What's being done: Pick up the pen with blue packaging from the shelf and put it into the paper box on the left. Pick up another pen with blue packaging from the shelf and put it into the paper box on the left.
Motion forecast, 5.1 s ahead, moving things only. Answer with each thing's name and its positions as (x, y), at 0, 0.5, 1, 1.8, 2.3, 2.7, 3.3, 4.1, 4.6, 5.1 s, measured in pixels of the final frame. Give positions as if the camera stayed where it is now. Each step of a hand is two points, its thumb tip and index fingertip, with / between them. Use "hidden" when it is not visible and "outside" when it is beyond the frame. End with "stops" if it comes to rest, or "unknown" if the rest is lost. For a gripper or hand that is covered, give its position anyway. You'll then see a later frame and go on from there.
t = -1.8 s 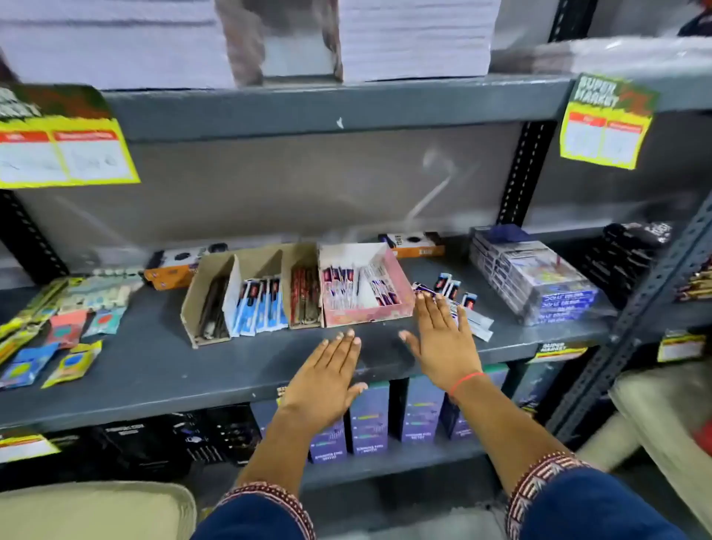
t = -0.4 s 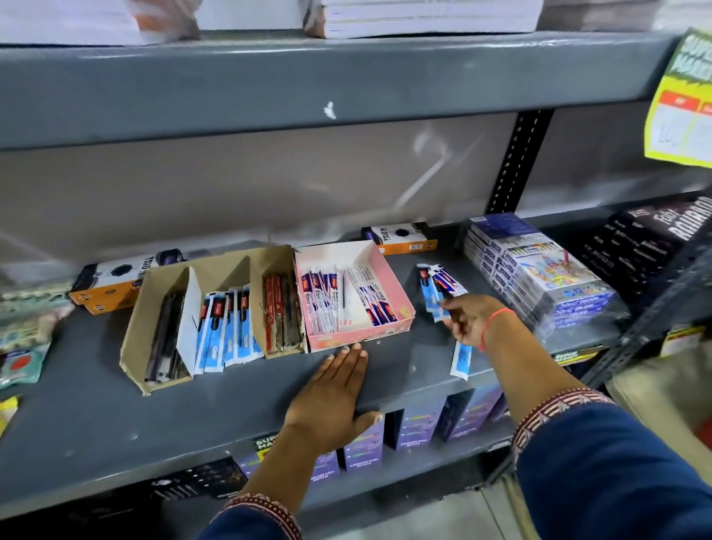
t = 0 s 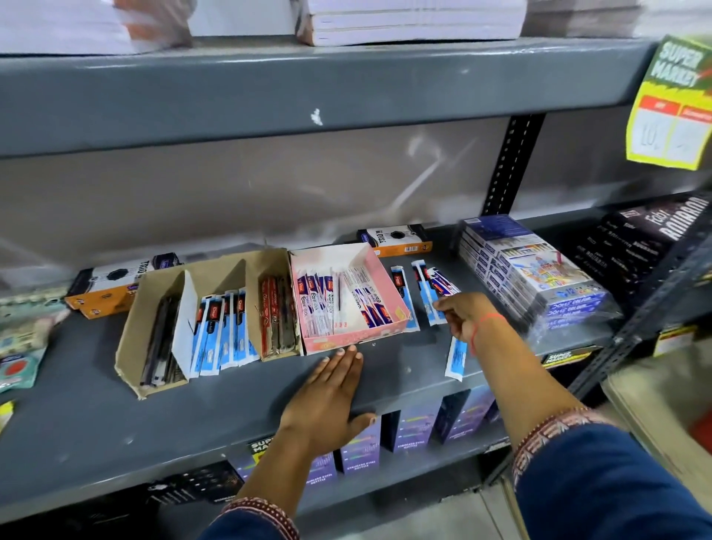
pen in blue packaging: (428, 293) (401, 323) (358, 336) (231, 337) (213, 324) (225, 329) stops
pen in blue packaging: (457, 352) (457, 352) (457, 352) (457, 352) (457, 352) (457, 352) (455, 357) (441, 330) (362, 308) (307, 333)
left hand: (377, 407)/(360, 344) (375, 401)/(353, 345) (346, 408)/(317, 353) (218, 419)/(190, 378) (204, 430)/(187, 409) (205, 432)/(187, 408) (325, 382)/(290, 352) (324, 380)/(291, 348) (325, 383)/(291, 350) (304, 390)/(285, 356)
right hand: (435, 311)/(438, 304) (405, 362)/(408, 356) (368, 377)/(369, 373) (247, 359)/(238, 353) (221, 325)/(221, 322) (231, 321)/(222, 318) (450, 344)/(466, 328) (419, 312)/(426, 319) (360, 334)/(362, 328) (316, 348)/(310, 331)

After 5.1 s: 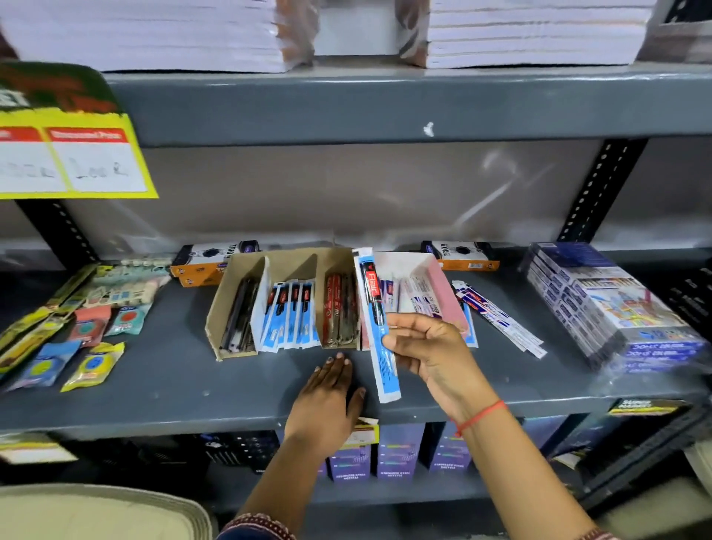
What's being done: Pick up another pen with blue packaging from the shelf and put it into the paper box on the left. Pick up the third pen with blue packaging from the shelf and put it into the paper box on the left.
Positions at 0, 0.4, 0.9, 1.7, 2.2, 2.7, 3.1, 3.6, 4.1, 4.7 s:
pen in blue packaging: (377, 325) (285, 326) (285, 315) stops
pen in blue packaging: (466, 315) (466, 315) hidden hidden (464, 307) (462, 298) (461, 264) (401, 287) (313, 306) (292, 301)
left hand: (359, 382)/(345, 347) (266, 386)/(254, 352) (258, 396)/(250, 382) (350, 392)/(334, 360) (367, 381)/(354, 342) (368, 382)/(354, 342) (368, 381)/(354, 343) (366, 380)/(353, 343) (282, 383)/(274, 352) (273, 392)/(269, 380)
right hand: (381, 341)/(378, 324) (291, 330)/(281, 323) (283, 300)/(286, 299) (436, 295)/(432, 293) (467, 318)/(475, 321) (466, 326)/(466, 322) (455, 294)/(459, 297) (399, 326)/(404, 333) (316, 323)/(316, 313) (287, 303)/(291, 300)

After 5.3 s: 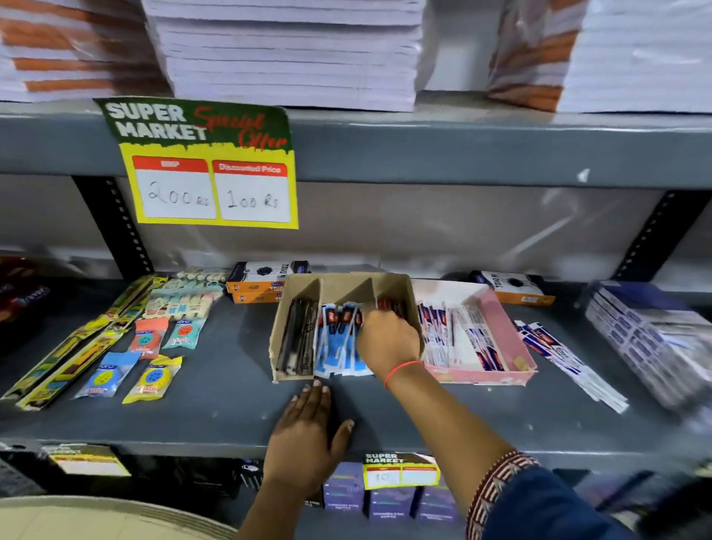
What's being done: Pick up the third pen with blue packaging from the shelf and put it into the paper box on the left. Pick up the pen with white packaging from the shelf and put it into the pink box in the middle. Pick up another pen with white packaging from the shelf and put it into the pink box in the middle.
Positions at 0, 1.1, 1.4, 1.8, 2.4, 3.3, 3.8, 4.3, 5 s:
pen in white packaging: (573, 365) (564, 366) (573, 368) (570, 328) (508, 316) (437, 332) (437, 332) (437, 332) hidden
pen in white packaging: hidden hidden hidden hidden (612, 371) (554, 343) (569, 355) (552, 351) (546, 332)
left hand: (344, 439)/(321, 412) (483, 434)/(462, 380) (483, 434)/(462, 380) (472, 419)/(460, 380) (456, 411)/(450, 378) stops
right hand: (376, 326)/(367, 316) (575, 375)/(571, 370) (567, 375)/(569, 373) (571, 345)/(566, 339) (507, 323)/(517, 313) (573, 345)/(571, 346) (588, 378)/(586, 380) (574, 361)/(564, 356) (569, 359)/(557, 360)

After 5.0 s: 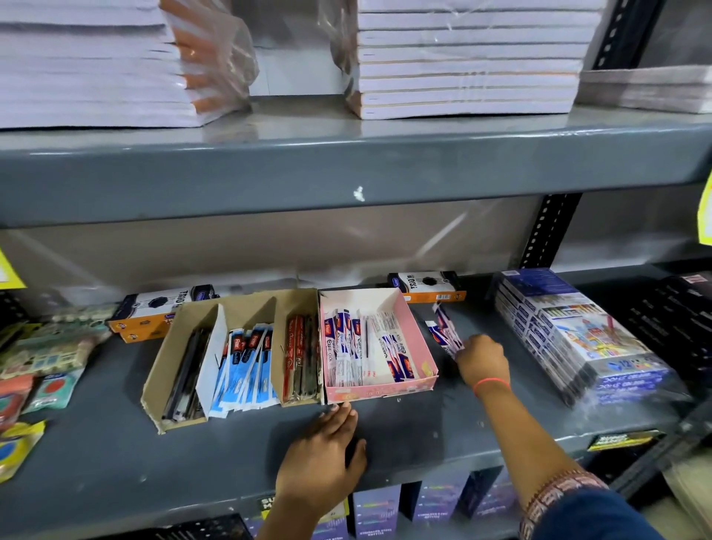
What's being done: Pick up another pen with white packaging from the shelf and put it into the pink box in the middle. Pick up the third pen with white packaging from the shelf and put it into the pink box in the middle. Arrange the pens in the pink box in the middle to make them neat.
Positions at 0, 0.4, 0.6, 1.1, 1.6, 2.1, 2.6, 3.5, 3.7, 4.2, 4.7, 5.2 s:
pen in white packaging: (449, 332) (444, 325) (430, 320) (339, 339) (343, 345) (343, 345) (343, 345) hidden hidden hidden hidden hidden
pen in white packaging: (443, 341) (443, 341) (443, 341) (443, 341) (458, 355) (464, 341) (434, 319) (342, 345) (342, 345) (342, 345) hidden hidden
pen in white packaging: hidden hidden hidden hidden (396, 344) (396, 344) (396, 344) (389, 340) (388, 341) (400, 336) (387, 316) (421, 354)
left hand: (363, 435)/(358, 399) (363, 435)/(356, 399) (362, 435)/(357, 399) (367, 455)/(361, 427) (365, 438)/(360, 406) (362, 433)/(355, 397) (362, 435)/(357, 399) (361, 436)/(357, 399) (364, 437)/(360, 397) (364, 435)/(361, 396) (368, 462)/(362, 436) (364, 436)/(358, 395)
right hand: (473, 356)/(464, 357) (437, 356)/(432, 350) (426, 348)/(419, 342) (341, 347)/(342, 353) (470, 370)/(484, 364) (457, 359)/(469, 355) (427, 345)/(442, 342) (401, 349)/(401, 345) (407, 349)/(405, 346) (412, 352)/(406, 351) (398, 331)/(401, 325) (412, 332)/(404, 325)

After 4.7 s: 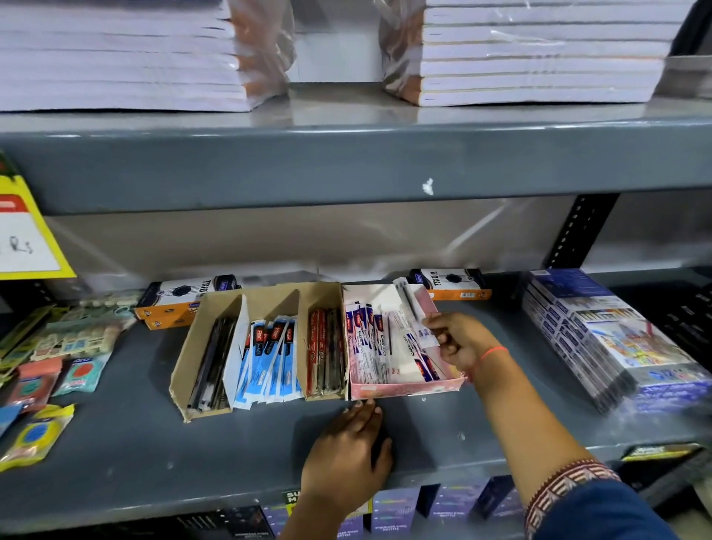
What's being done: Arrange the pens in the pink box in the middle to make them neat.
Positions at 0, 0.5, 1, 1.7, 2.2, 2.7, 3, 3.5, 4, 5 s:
pen in white packaging: (416, 314) (452, 355) (435, 310) (412, 327) hidden hidden hidden (425, 335) (425, 335) hidden
left hand: (394, 461)/(386, 434) (389, 435)/(383, 392) (391, 471)/(382, 431) (391, 469)/(384, 428) (393, 469)/(385, 427) (394, 469)/(386, 428) (393, 466)/(386, 428) (391, 460)/(384, 429) (392, 464)/(383, 432) (391, 435)/(386, 397)
right hand: (425, 329)/(429, 323) (439, 331)/(433, 324) (442, 288)/(425, 284) (417, 325)/(413, 320) (415, 328)/(415, 331) (425, 328)/(401, 330) (409, 325)/(400, 325) (406, 342)/(405, 327) (357, 355)/(352, 328) (374, 342)/(385, 314)

